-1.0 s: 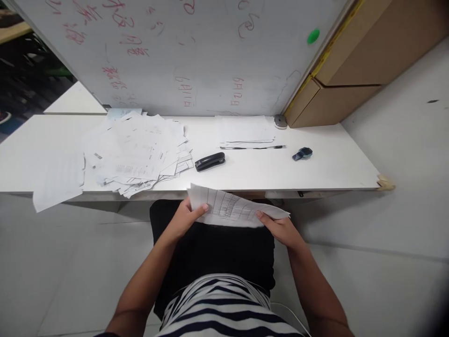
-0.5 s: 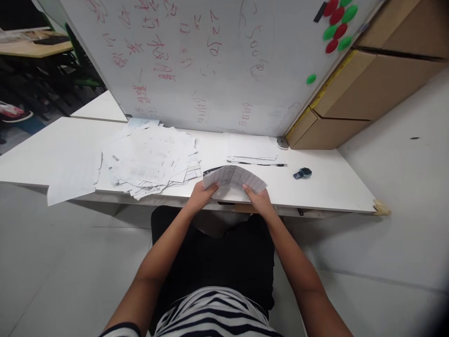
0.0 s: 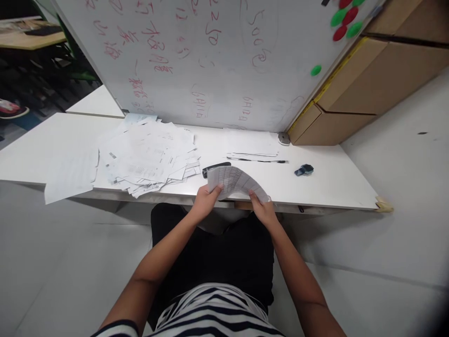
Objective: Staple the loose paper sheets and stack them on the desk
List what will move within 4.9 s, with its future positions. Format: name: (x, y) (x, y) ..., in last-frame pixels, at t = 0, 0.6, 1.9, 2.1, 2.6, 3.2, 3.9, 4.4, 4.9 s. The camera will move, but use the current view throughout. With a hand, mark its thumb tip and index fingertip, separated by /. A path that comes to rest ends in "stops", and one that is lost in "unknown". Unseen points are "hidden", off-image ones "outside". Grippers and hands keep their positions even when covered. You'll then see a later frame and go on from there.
black stapler: (216, 168) (220, 166) (222, 174) (221, 175) (219, 176) (219, 175) (221, 177) (219, 174) (220, 173)
paper sheets with printed grid table: (237, 182) (266, 211) (251, 206) (251, 206) (250, 204) (252, 204) (250, 210) (274, 221) (261, 216)
left hand: (224, 185)/(225, 187) (224, 171)/(221, 164) (223, 181)/(223, 175) (223, 182)/(224, 176) (238, 162)/(233, 160) (241, 170)/(239, 152) (227, 174)/(223, 169) (224, 176)/(218, 171) (224, 174)/(218, 171)
right hand: (251, 190)/(247, 188) (276, 221)/(275, 214) (264, 212)/(261, 205) (264, 211)/(261, 204) (262, 211)/(260, 204) (265, 210)/(263, 203) (263, 217)/(260, 213) (291, 229)/(289, 213) (277, 223)/(275, 209)

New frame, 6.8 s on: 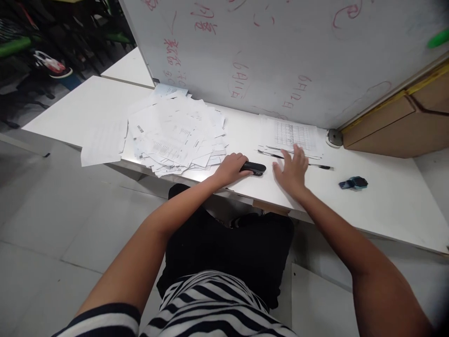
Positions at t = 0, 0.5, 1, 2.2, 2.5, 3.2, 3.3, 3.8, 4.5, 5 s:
white paper sheets with blank back: hidden hidden (174, 124) (180, 127) (200, 117) (204, 116) (205, 116) (207, 116) (207, 117) (212, 128)
left hand: (252, 172)/(246, 165) (220, 167)/(215, 153) (187, 151)/(183, 146) (183, 150)/(182, 149) (193, 136)/(194, 135) (218, 136)/(213, 132) (217, 136)/(212, 133) (213, 135)/(212, 133) (215, 136)/(213, 134) (201, 143)/(203, 144)

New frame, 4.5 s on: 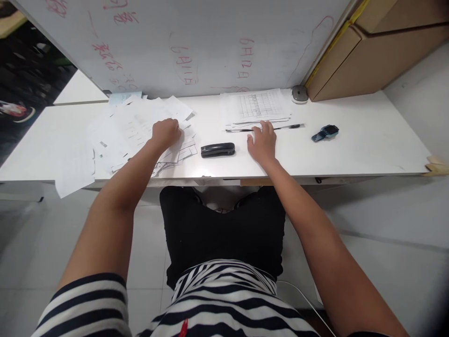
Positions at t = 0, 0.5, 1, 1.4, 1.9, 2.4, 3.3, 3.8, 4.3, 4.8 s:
white paper sheets with blank back: (164, 114) (168, 123) (178, 170) (180, 171) (192, 171) (197, 169) (231, 154) (223, 164) (242, 163) (286, 163)
white paper sheets with printed text: hidden hidden hidden hidden hidden hidden (193, 174) (202, 190) (183, 167) (143, 156)
left hand: (179, 131)/(178, 129) (162, 142)/(166, 142) (181, 200)/(187, 196) (185, 208)/(188, 203) (207, 201)/(207, 198) (192, 200)/(187, 196) (181, 194)/(181, 189) (173, 186)/(180, 180) (152, 180)/(166, 175) unknown
right hand: (251, 136)/(252, 129) (252, 134)/(252, 127) (223, 182)/(213, 183) (194, 192)/(193, 189) (204, 191)/(208, 192) (214, 184)/(216, 183) (245, 181)/(249, 181) (236, 188)/(237, 186) (242, 188)/(242, 197) (281, 189)/(281, 196)

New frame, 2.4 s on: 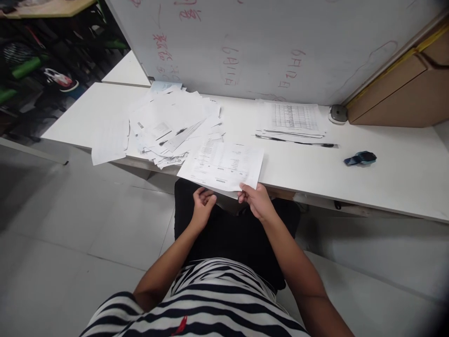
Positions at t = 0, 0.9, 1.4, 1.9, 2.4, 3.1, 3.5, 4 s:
white paper sheets with blank back: (223, 166) (266, 158) (254, 166) (272, 169) (318, 179) (289, 179) (265, 173) (259, 163)
white paper sheets with printed text: hidden (217, 169) (226, 187) (214, 160) (180, 143) (138, 121) (135, 105) (127, 75)
left hand: (212, 195)/(206, 190) (204, 186)/(204, 181) (203, 176)/(208, 172) (186, 167)/(196, 165) unknown
right hand: (239, 184)/(240, 184) (277, 187)/(279, 188) (263, 192)/(263, 191) (267, 194)/(264, 203) (308, 203)/(304, 211) (289, 208)/(291, 215) (269, 201)/(272, 205) (264, 187)/(266, 191)

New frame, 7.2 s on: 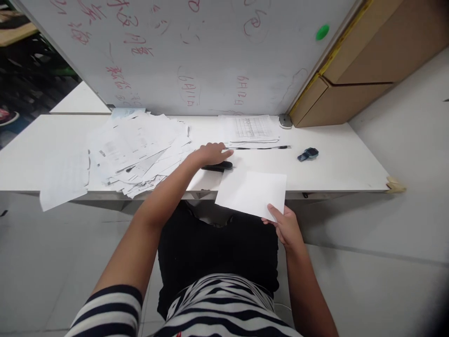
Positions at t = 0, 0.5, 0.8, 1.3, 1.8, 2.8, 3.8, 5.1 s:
white paper sheets with blank back: (252, 193) (254, 193) (251, 194) (259, 197) (276, 192) (255, 126) stops
left hand: (233, 154)/(226, 151) (239, 157)/(237, 148) (239, 156)/(238, 145) (228, 173)/(225, 163) (224, 166)/(223, 159) (224, 164)/(222, 152) (180, 145)/(174, 138) (134, 148)/(136, 150)
right hand: (267, 204)/(267, 204) (269, 201)/(271, 206) (268, 202)/(270, 207) (278, 205)/(281, 212) (293, 202)/(295, 204) (267, 129)/(269, 130) (239, 155)/(244, 144) (241, 156)/(243, 147)

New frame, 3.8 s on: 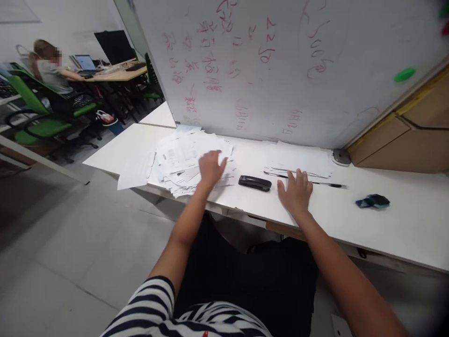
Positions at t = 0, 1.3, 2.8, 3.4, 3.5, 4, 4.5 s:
white paper sheets with printed text: (188, 152) (189, 157) (195, 154) (196, 153) (195, 152) (200, 154) (249, 185)
left hand: (227, 160)/(223, 153) (191, 155)/(191, 157) (196, 165)/(205, 161) (195, 165)/(205, 161) (195, 165)/(205, 160) (195, 155)/(198, 153) (255, 186)/(258, 175)
right hand: (282, 183)/(289, 172) (284, 184)/(287, 175) (284, 183)/(287, 175) (285, 183)/(287, 176) (284, 183)/(287, 176) (285, 182)/(288, 175) (266, 202)/(269, 179)

